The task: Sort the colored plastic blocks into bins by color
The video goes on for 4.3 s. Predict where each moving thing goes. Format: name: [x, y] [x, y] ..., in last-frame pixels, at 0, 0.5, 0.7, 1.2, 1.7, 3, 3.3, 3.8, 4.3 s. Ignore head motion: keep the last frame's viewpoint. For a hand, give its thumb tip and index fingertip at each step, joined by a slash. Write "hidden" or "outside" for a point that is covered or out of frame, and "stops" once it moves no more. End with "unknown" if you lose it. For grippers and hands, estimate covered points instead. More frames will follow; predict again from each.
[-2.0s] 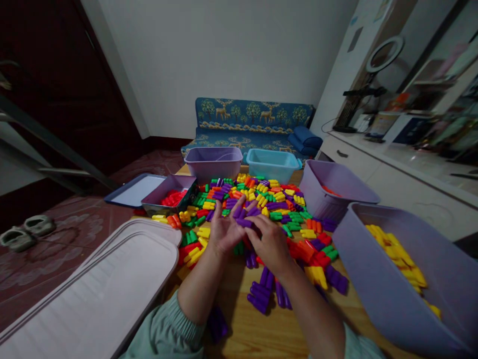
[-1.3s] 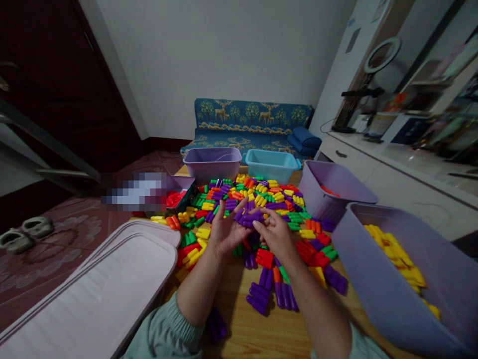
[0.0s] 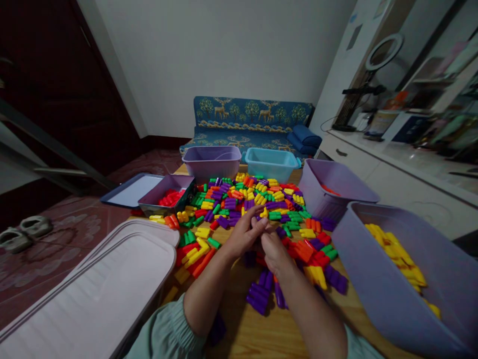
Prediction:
bunch of purple blocks: [254, 223] [257, 223] [260, 218] [251, 213] [245, 211] hidden hidden hidden hidden
left hand: [268, 220]/[268, 208] [269, 223]/[268, 212] [269, 228]/[263, 209] [262, 220]/[256, 204] [256, 213]/[249, 205] [228, 145]/[227, 146] [237, 192]/[236, 182] [236, 224]/[240, 209] [238, 230]/[242, 210]
right hand: [252, 219]/[248, 218] [264, 211]/[256, 215] [270, 205]/[257, 207] [272, 206]/[255, 207] [263, 204]/[250, 207] [234, 136]/[226, 146] [254, 178]/[252, 182] [257, 224]/[247, 211] [249, 230]/[246, 222]

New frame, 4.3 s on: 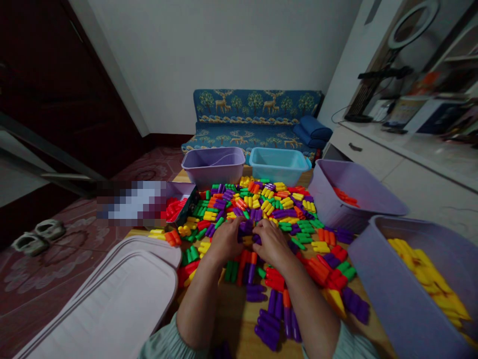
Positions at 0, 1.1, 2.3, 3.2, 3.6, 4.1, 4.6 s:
bunch of yellow blocks: hidden [262, 229] [247, 223] [249, 221] [251, 221] [261, 221] [259, 227]
left hand: [244, 244]/[248, 221] [248, 229]/[248, 222] [254, 228]/[251, 215] [255, 227]/[251, 213] [256, 226]/[252, 214] [258, 229]/[255, 216] [258, 232]/[259, 221]
right hand: [255, 244]/[252, 234] [267, 229]/[268, 229] [266, 237]/[259, 222] [288, 258]/[287, 245] [291, 260]/[285, 246] [267, 223]/[268, 219] [256, 233]/[259, 222]

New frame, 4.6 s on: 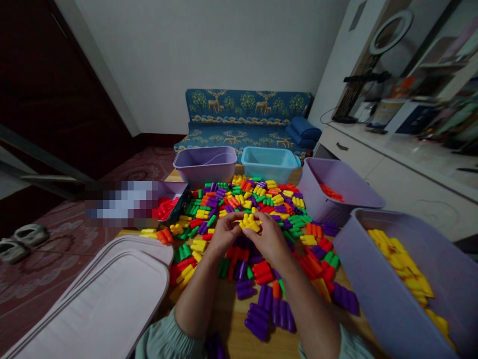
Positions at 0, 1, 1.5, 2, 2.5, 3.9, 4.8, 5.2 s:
left hand: [248, 228]/[250, 217] [243, 223]/[245, 217] [247, 241]/[241, 223] [236, 232]/[237, 220] [235, 241]/[237, 238] [244, 209]/[256, 216] [244, 216]/[247, 214] [246, 217]/[250, 214]
right hand: [247, 229]/[250, 218] [420, 234]/[398, 215] [274, 225]/[276, 210] [265, 230]/[260, 219] [269, 264]/[266, 245] [247, 232]/[246, 207] [282, 232]/[284, 222] [279, 229]/[281, 223]

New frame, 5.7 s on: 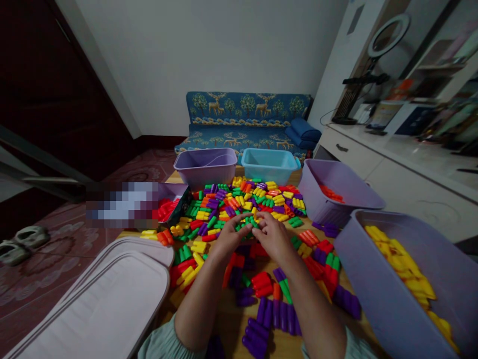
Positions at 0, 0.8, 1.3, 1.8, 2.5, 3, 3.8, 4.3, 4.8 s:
bunch of green blocks: [248, 223] [262, 177] [271, 153] hidden hidden hidden hidden hidden hidden
left hand: [257, 226]/[252, 216] [269, 178]/[266, 174] [268, 156]/[273, 150] [269, 168]/[266, 173] [273, 164]/[274, 158] [231, 214]/[231, 210] [233, 222]/[239, 215] [237, 228]/[243, 218] [237, 232]/[245, 224]
right hand: [254, 230]/[253, 218] [266, 182]/[264, 176] [272, 157]/[273, 153] [271, 170]/[268, 171] [273, 169]/[272, 165] unknown

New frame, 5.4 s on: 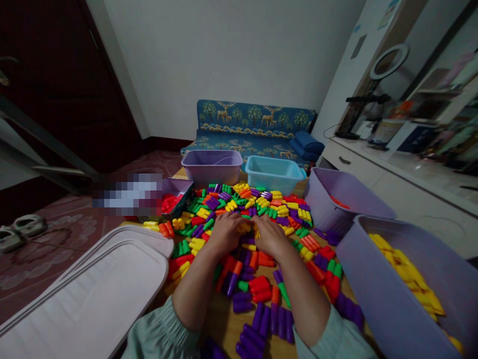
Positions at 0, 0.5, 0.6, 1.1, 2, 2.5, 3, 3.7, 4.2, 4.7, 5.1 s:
bunch of yellow blocks: [247, 227] [240, 210] [233, 207] [241, 212] [237, 214] [247, 211] [257, 213] [311, 212] [354, 211] [405, 235] hidden
left hand: [235, 234]/[252, 223] [243, 215]/[241, 206] [240, 209]/[237, 204] [251, 214]/[247, 213] [226, 195]/[241, 201] [232, 195]/[246, 195] [255, 202]/[258, 195] [271, 214]/[272, 199] [252, 207]/[254, 204] [249, 213]/[251, 210] [247, 213]/[249, 210]
right hand: [255, 238]/[252, 224] [256, 240]/[257, 227] [256, 234]/[259, 226] [247, 219]/[252, 224] [248, 216]/[251, 215] [238, 219]/[245, 200] [249, 203]/[248, 201] [264, 200]/[255, 200] [363, 202]/[366, 200] [452, 273]/[431, 253] [425, 217]/[403, 214]

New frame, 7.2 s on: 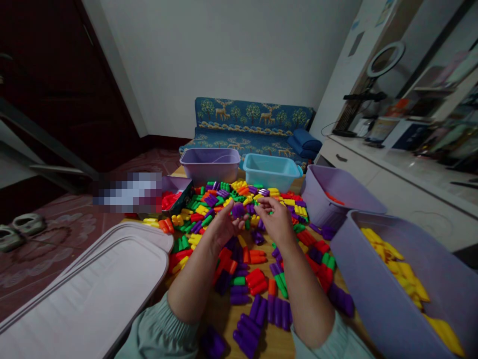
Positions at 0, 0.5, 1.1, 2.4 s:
bunch of purple blocks: [238, 210] [231, 213] [215, 205] [218, 206]
left hand: [234, 201]/[241, 206] [231, 204]/[236, 206] [216, 194]/[216, 197] [219, 195]/[220, 200]
right hand: [255, 208]/[256, 203] [255, 232]/[257, 225] [232, 242]/[224, 239] [243, 244]/[238, 234]

